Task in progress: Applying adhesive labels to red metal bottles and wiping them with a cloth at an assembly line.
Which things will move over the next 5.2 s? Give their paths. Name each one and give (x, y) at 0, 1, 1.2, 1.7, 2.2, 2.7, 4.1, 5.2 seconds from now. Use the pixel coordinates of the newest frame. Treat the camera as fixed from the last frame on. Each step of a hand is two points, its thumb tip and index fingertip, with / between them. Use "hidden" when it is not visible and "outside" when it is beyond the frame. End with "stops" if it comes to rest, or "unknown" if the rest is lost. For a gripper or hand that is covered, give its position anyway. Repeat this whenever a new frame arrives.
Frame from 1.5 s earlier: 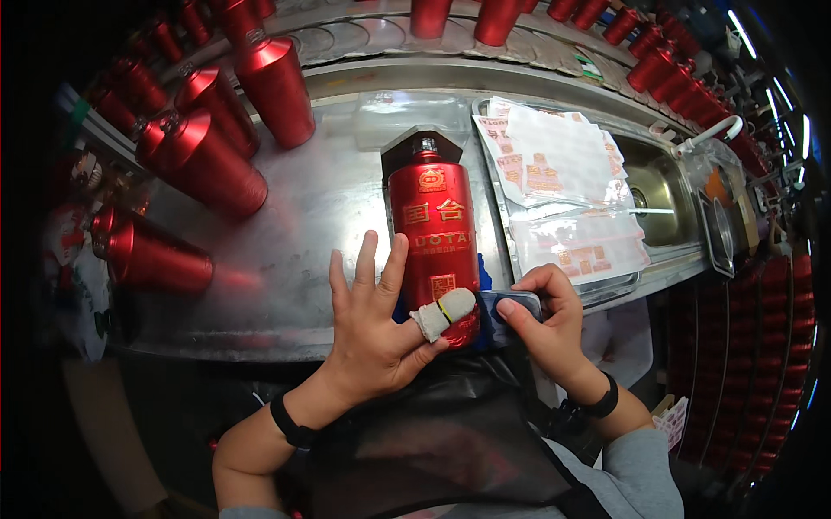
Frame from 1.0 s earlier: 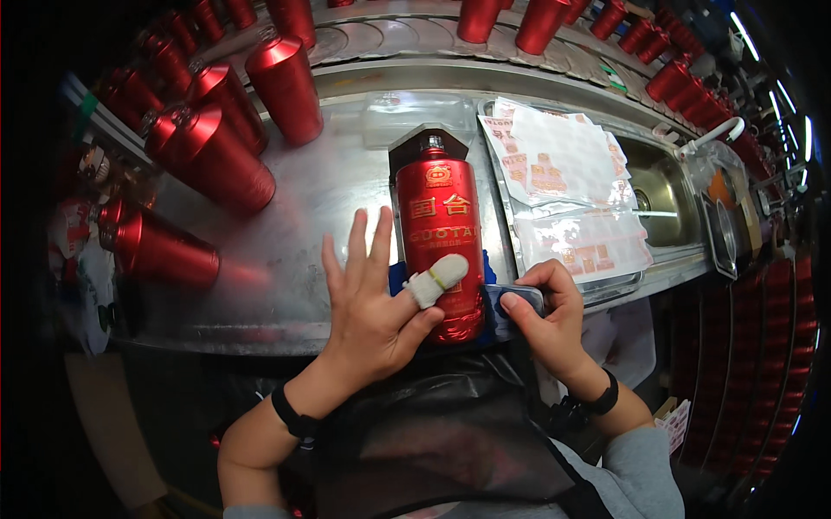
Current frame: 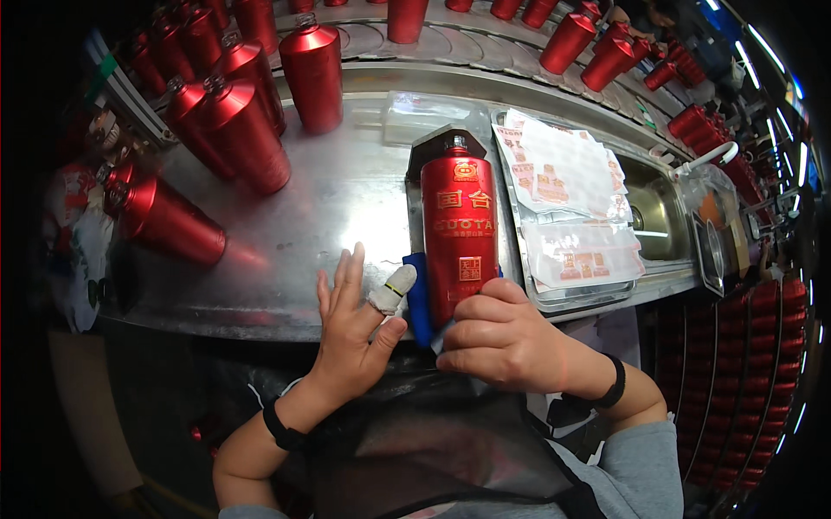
red metal bottle with gold labels: (458, 236) (458, 236) (464, 236) (274, 276) (249, 509) (347, 518) outside hidden
left hand: (406, 322)/(405, 280) (405, 166)/(414, 171) (462, 138)/(473, 161) (140, 192)/(160, 184) (238, 507)/(236, 510) outside (274, 484)/(276, 496) (157, 389)/(152, 387)
right hand: (464, 352)/(445, 347) (507, 318)/(515, 268) (471, 317)/(502, 236) (420, 294)/(355, 213) (338, 312)/(319, 310) (298, 351)/(299, 346) (310, 299)/(315, 291) (440, 289)/(410, 263)

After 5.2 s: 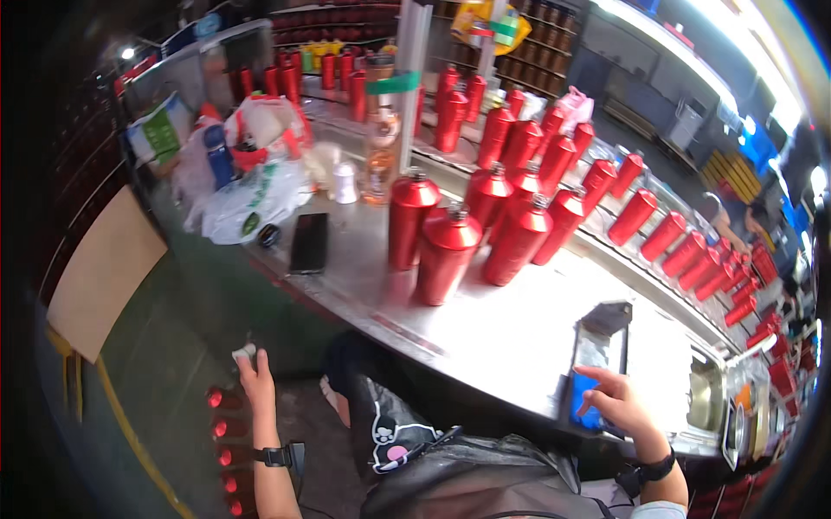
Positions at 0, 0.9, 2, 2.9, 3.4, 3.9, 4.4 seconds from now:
red metal bottle: (445, 256) (451, 277) (596, 367) (595, 367) (599, 365) (592, 367) (591, 366)
small blue-gray squeegee: hidden hidden hidden (674, 362) (675, 354) (690, 354) (734, 340)
white label backing sheet: (670, 344) (670, 344) (670, 344) (647, 347) (653, 344) (670, 340) (705, 319)
clear label with gold lettering: hidden hidden (667, 346) (627, 359) (633, 357) (644, 354) (674, 330)
left hand: (260, 351)/(250, 345) (464, 269)/(415, 244) (615, 341)/(596, 334) (607, 365)/(583, 336) (614, 360)/(586, 338) (601, 357)/(580, 334) (638, 327)/(631, 290)
right hand: (592, 399)/(579, 379) (606, 393)/(600, 369) (587, 422)/(621, 365) (678, 342)/(680, 330) (682, 332)/(683, 329) (697, 324)/(696, 318) (736, 304)/(732, 298)

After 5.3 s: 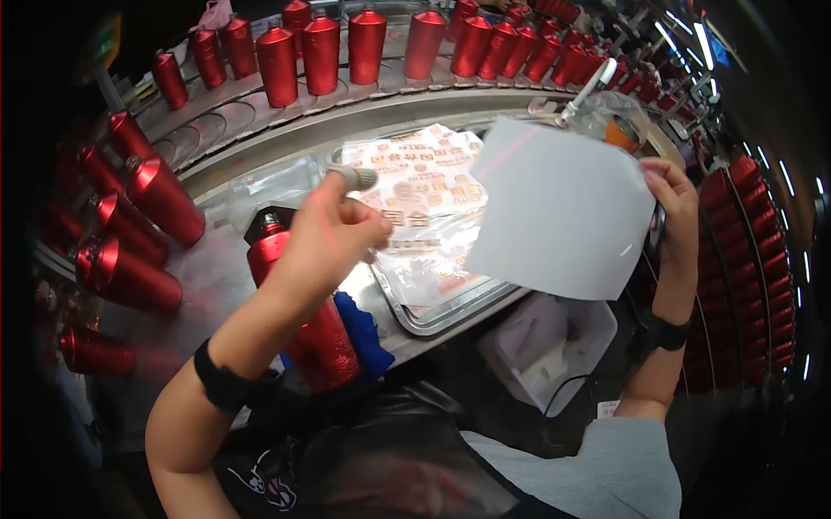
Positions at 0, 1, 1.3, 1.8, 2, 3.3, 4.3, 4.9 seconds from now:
clear label with gold lettering: (410, 218) (253, 321) (274, 323) (259, 274) (262, 277) (260, 277) (266, 279) (255, 277)
left hand: (391, 224)/(376, 184) (252, 332)/(224, 266) (278, 333)/(238, 267) (257, 293)/(214, 244) (263, 301)/(223, 260) (255, 290)/(237, 263) (269, 282)/(257, 259) (275, 299)/(255, 260)
right hand: (649, 173)/(640, 165) (403, 301)/(392, 283) (327, 334)/(309, 311) (307, 276)/(287, 240) (304, 279)/(297, 231) (298, 277)/(298, 234) (281, 264)/(294, 233) (279, 279)/(290, 231)

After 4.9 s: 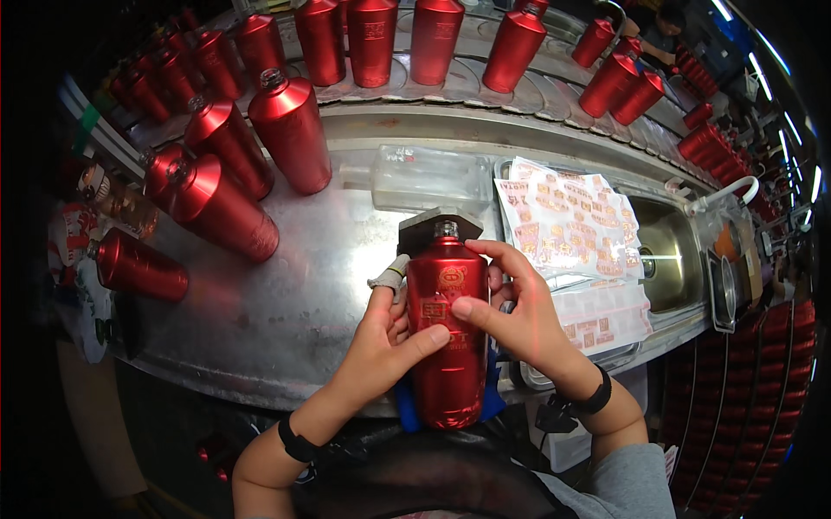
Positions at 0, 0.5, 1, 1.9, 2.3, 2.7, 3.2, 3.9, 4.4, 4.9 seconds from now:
red metal bottle: (448, 331) (442, 328) (452, 327) (436, 318) (429, 315) (428, 313) (415, 307) (405, 302) (401, 298) (400, 295)
clear label with gold lettering: (448, 311) (443, 310) (452, 307) (436, 300) (432, 298) (428, 299) (414, 293) (404, 288) (401, 285) (400, 282)
left hand: (447, 332)/(410, 261) (425, 293)/(408, 256) (434, 275)/(418, 242) (424, 266)/(412, 234) (423, 263)/(412, 233) (417, 262)/(408, 231) (401, 256)/(396, 228) (394, 259)/(388, 225) (388, 255)/(385, 226) (393, 245)/(390, 220)
right hand: (457, 310)/(475, 252) (443, 274)/(465, 247) (462, 291)/(477, 248) (445, 261)/(461, 242) (444, 266)/(456, 242) (429, 275)/(452, 241) (420, 257)/(439, 237) (405, 244)/(436, 232) (408, 252)/(426, 230) (408, 262)/(426, 233)

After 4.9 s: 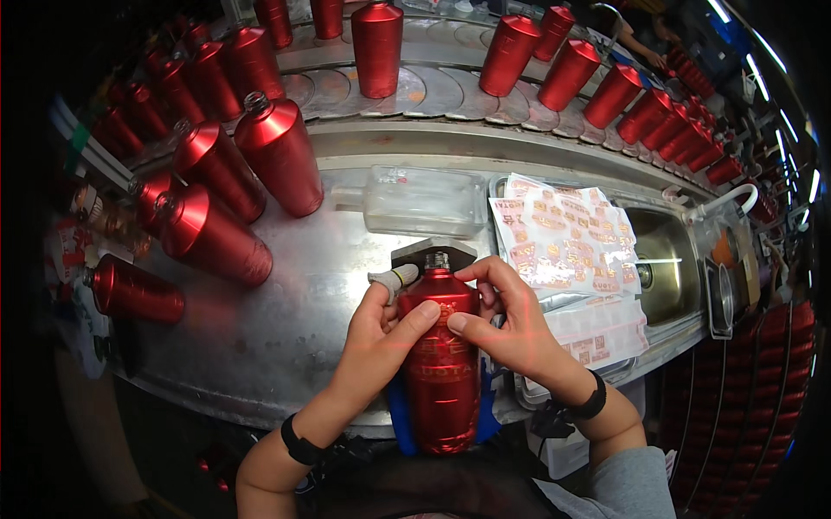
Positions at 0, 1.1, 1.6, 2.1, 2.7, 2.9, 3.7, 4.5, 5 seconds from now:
clear label with gold lettering: (441, 345) (437, 336) (439, 334) (440, 333) (443, 331) (443, 331) (450, 329) (455, 330) (458, 332)
left hand: (435, 306)/(421, 270) (422, 324)/(401, 279) (427, 331)/(405, 285) (441, 325)/(407, 276) (454, 324)/(407, 269) (446, 331)/(404, 277) (459, 364)/(418, 295) (435, 316)/(408, 280) (453, 324)/(413, 280)
right hand: (453, 324)/(467, 286) (451, 322)/(460, 277) (453, 334)/(463, 273) (462, 326)/(466, 270) (467, 319)/(468, 269) (471, 320)/(474, 264) (463, 357)/(486, 275) (473, 322)/(482, 271) (470, 324)/(482, 274)

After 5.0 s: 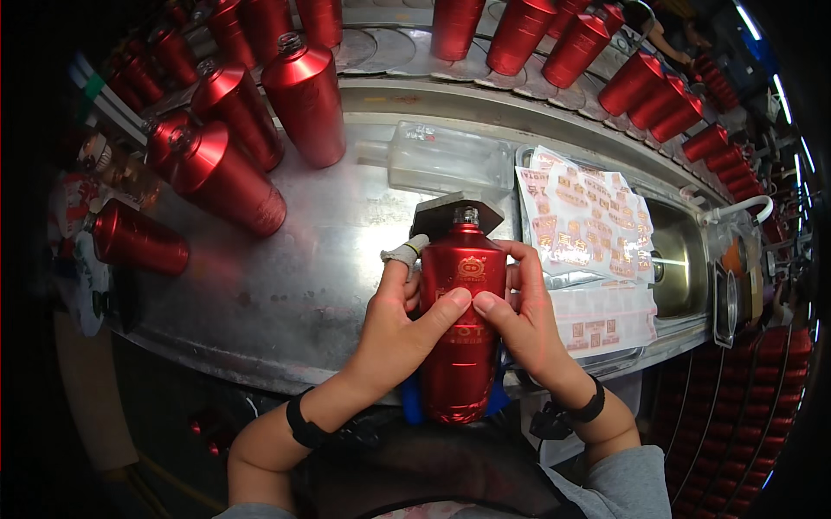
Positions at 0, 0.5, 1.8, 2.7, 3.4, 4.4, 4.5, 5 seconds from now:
small blue-gray squeegee: hidden hidden hidden hidden (510, 336) (486, 396) (489, 341) (422, 376)
left hand: (462, 295)/(427, 245) (469, 280)/(431, 230) (479, 334)/(442, 270) (482, 343)/(445, 275) (461, 353)/(443, 287) (451, 349)/(439, 286) (446, 346)/(438, 287) (414, 327)/(429, 296)
right hand: (479, 296)/(497, 246) (482, 280)/(494, 246) (502, 329)/(498, 284) (495, 335)/(496, 287) (495, 340)/(502, 316) (499, 403)/(495, 389) (492, 390)/(486, 375) (445, 418)/(430, 403)

